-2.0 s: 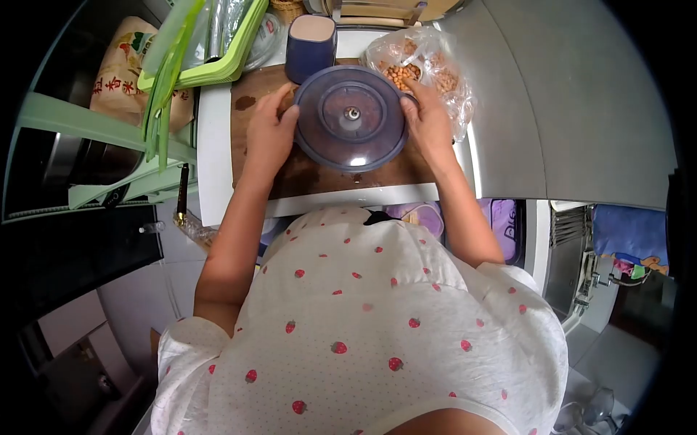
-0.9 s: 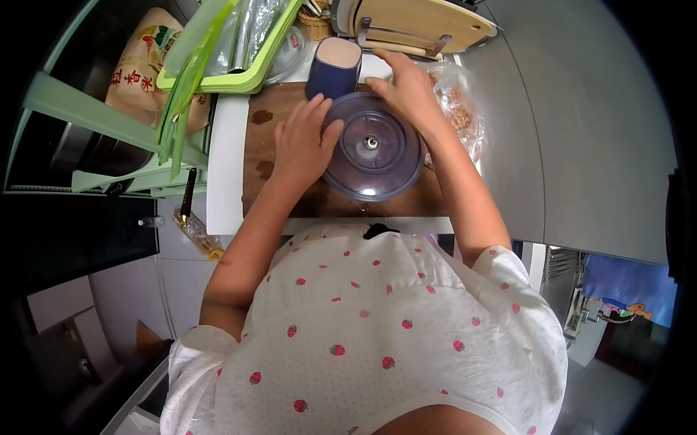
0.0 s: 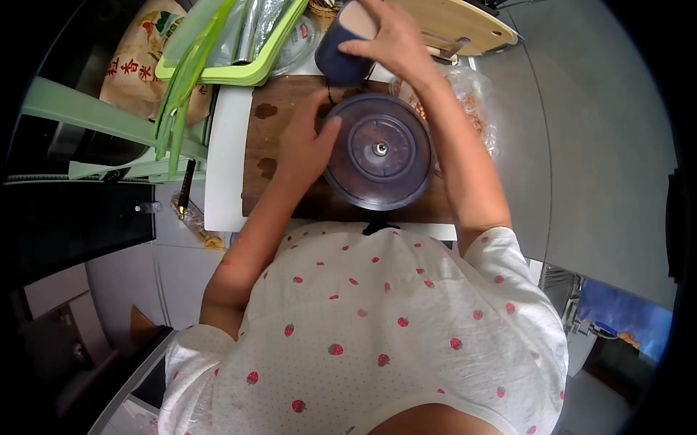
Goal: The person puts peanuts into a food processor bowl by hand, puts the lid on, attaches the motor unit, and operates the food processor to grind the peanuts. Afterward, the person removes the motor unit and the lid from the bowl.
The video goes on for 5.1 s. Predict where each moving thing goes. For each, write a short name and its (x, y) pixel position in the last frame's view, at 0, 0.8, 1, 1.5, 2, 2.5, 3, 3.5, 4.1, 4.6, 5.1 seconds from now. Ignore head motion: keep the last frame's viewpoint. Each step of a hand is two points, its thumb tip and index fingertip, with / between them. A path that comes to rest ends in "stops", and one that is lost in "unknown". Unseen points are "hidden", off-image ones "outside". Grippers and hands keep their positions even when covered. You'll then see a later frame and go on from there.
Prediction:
blue motor unit with beige top: (346, 46) (450, 129) (454, 131) (442, 132) (399, 134) (397, 136) (402, 136) (406, 136) (407, 135) (396, 130) (403, 135)
left hand: (337, 118)/(326, 92) (352, 114)/(366, 83) (363, 108)/(373, 74) (396, 71)/(394, 65) (364, 65)/(366, 58) (373, 114)/(381, 73) (394, 175)/(383, 91) (387, 174)/(391, 86) (390, 163)/(396, 74) (393, 171)/(386, 82) (393, 163)/(406, 78)
right hand: (347, 45)/outside (462, 160)/(482, 61) (471, 167)/(498, 67) (460, 170)/(484, 67) (410, 165)/(415, 79) (390, 170)/(405, 81) (440, 157)/(439, 85) (424, 165)/(438, 95) (431, 158)/(430, 68) (409, 150)/(423, 87) (420, 158)/(418, 70)

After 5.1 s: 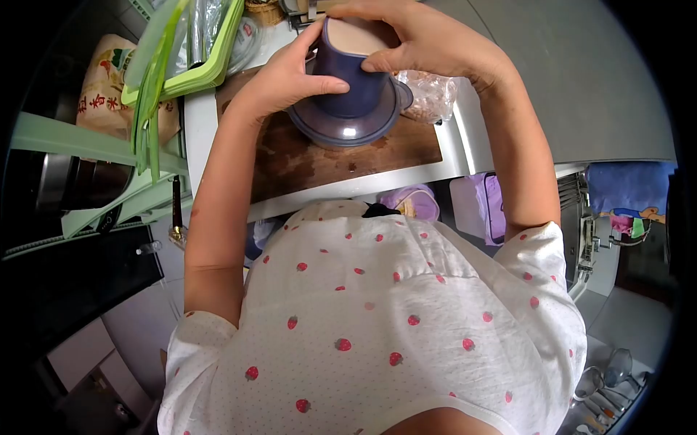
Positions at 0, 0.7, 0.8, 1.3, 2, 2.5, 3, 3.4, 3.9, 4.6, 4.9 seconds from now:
blue motor unit with beige top: (352, 67) (348, 68) (346, 70) (342, 63) (339, 65) (342, 71) (336, 72) (339, 65) (338, 64) (344, 58) (333, 61)
left hand: (348, 90)/(339, 22) (294, 77)/(289, 31) (272, 79)/(266, 51) (279, 107)/(273, 91) (293, 78)/(281, 85) (295, 80)/(282, 89) (296, 87)/(283, 99) stops
right hand: (367, 70)/(342, 7) (375, 74)/(341, 3) (361, 79)/(331, 0) (349, 66)/(340, 4) (350, 64)/(363, 7) (377, 78)/(351, 13) (330, 66)/(335, 6) (348, 58)/(365, 1) (345, 66)/(342, 2) (368, 57)/outside (360, 62)/outside

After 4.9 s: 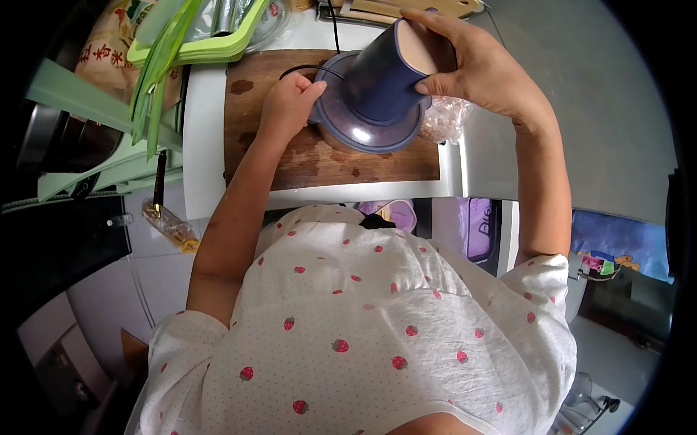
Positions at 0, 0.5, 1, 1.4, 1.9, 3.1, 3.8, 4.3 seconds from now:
blue motor unit with beige top: (392, 74) (390, 79) (397, 84) (410, 91) (426, 93) (451, 98) (444, 94) (450, 96)
round translucent blue lid: (369, 103) (369, 104) (371, 108) (370, 103) (414, 126) (411, 115) (403, 112) (394, 110)
left hand: (323, 83)/(310, 96) (322, 86)/(309, 92) (318, 107)/(318, 99) (318, 85)/(316, 79) (451, 89)/(444, 26) (447, 100)/(464, 58) (433, 101)/(466, 50) (435, 106)/(468, 54)
right hand: (421, 85)/(414, 6) (416, 92)/(399, 6) (431, 95)/(413, 32) (417, 86)/(435, 50) (436, 107)/(438, 104) (432, 119)/(422, 129) (431, 118)/(421, 127) (428, 114)/(420, 123)

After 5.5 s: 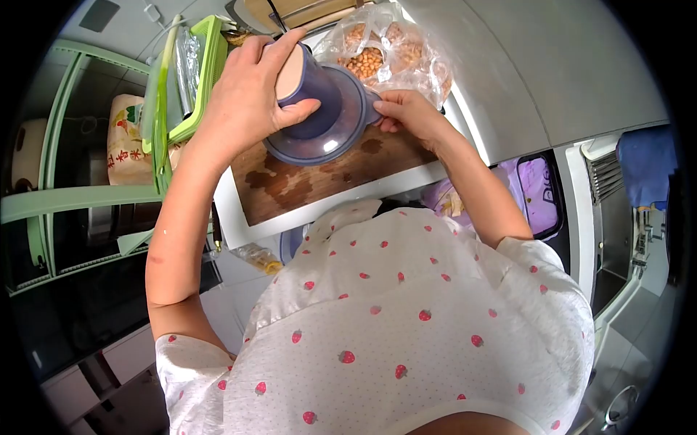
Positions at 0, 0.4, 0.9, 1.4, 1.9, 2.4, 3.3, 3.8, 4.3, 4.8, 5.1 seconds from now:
blue motor unit with beige top: (305, 89) (305, 80) (267, 90) (285, 73) (352, 45) (366, 40) (374, 39) (366, 44) (353, 39) (345, 38) (311, 54)
round translucent blue lid: (316, 116) (318, 107) (282, 122) (260, 132) (259, 127) (257, 121) (275, 113) (269, 113) (268, 117) (277, 117) (276, 119)
left hand: (309, 101)/(299, 31) (322, 66)/(294, 11) (237, 118)/(233, 115) (264, 119)/(265, 112) (263, 120)/(266, 112) (288, 114)/(266, 98) (309, 96)/(283, 75) (302, 98)/(276, 77) (292, 104)/(280, 83) (294, 106)/(300, 97) (293, 109)/(296, 103)
right hand: (374, 103)/(369, 114) (371, 79)/(365, 86) (266, 86)/(264, 16) (275, 62)/(280, 7) (381, 8)/(375, 15) (396, 6)/(388, 16) (405, 5)/(398, 10) (390, 5)/(383, 7) outside outside (289, 31)/outside

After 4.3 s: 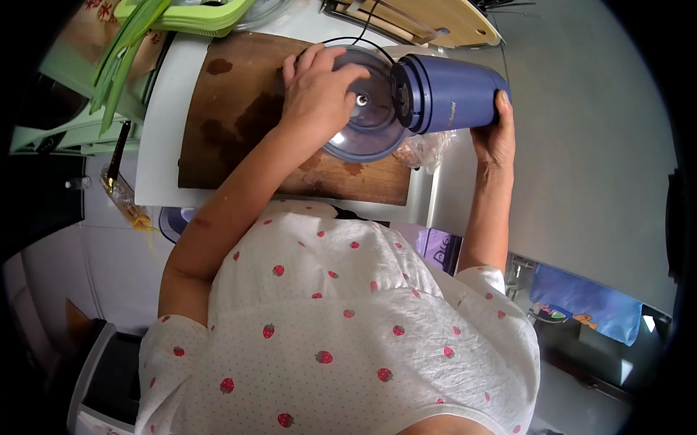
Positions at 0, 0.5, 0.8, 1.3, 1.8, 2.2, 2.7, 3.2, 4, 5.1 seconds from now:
blue motor unit with beige top: (449, 95) (446, 89) (431, 84) (398, 82) (374, 78) (378, 80) (378, 81) (382, 77) (380, 86) (382, 87)
round translucent blue lid: (360, 104) (349, 103) (347, 104) (333, 105) (329, 104) (334, 102) (338, 103) (337, 106) (338, 110) (343, 117)
left hand: (348, 93)/(360, 66) (348, 96)/(359, 92) (347, 98)/(349, 94) (313, 81)/(306, 49) (301, 81)/(289, 57) (303, 82)/(290, 58) (303, 84)/(290, 60) (305, 84)/(292, 59) (303, 83)/(292, 60) (311, 93)/(282, 53)
right hand: (499, 91)/(483, 77) (498, 81)/(483, 71) (468, 73)/(476, 47) (413, 84)/(447, 28) (378, 84)/(414, 14) (398, 104)/(408, 18) (430, 121)/(396, 16) (420, 108)/(410, 18) (420, 132)/(392, 51) (403, 92)/(429, 43)

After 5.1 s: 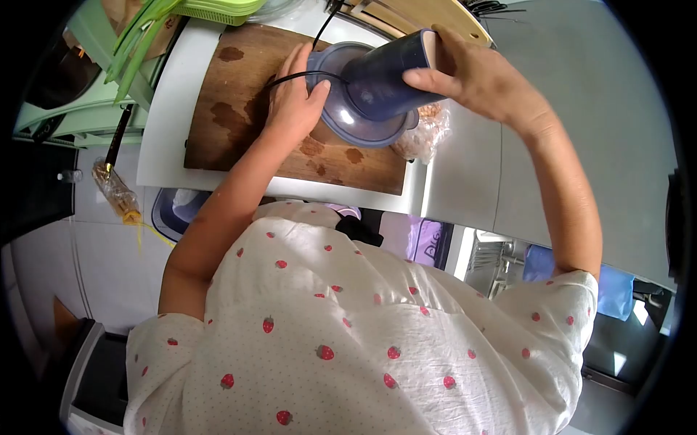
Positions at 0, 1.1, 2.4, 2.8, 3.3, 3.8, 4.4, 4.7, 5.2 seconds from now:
blue motor unit with beige top: (394, 76) (399, 71) (411, 80) (415, 77) (420, 83) (411, 81) (406, 69) (399, 66) (401, 61)
round translucent blue lid: (365, 96) (361, 96) (364, 99) (361, 97) (361, 97) (361, 97) (394, 107) (399, 109) (403, 110)
left hand: (325, 81)/(301, 43) (325, 85)/(303, 48) (331, 68)/(322, 52) (313, 63)/(305, 61) (310, 62)/(307, 63) (307, 61)/(308, 62) (405, 117)/(389, 39) (395, 109)/(382, 40) (406, 95)/(385, 40)
right hand: (414, 80)/(434, 42) (432, 82)/(430, 25) (402, 68)/(400, 14) (412, 86)/(438, 19) (427, 101)/(429, 21) (413, 95)/(418, 17) (432, 106)/(428, 107) (415, 108)/(402, 115) (413, 109)/(402, 116)

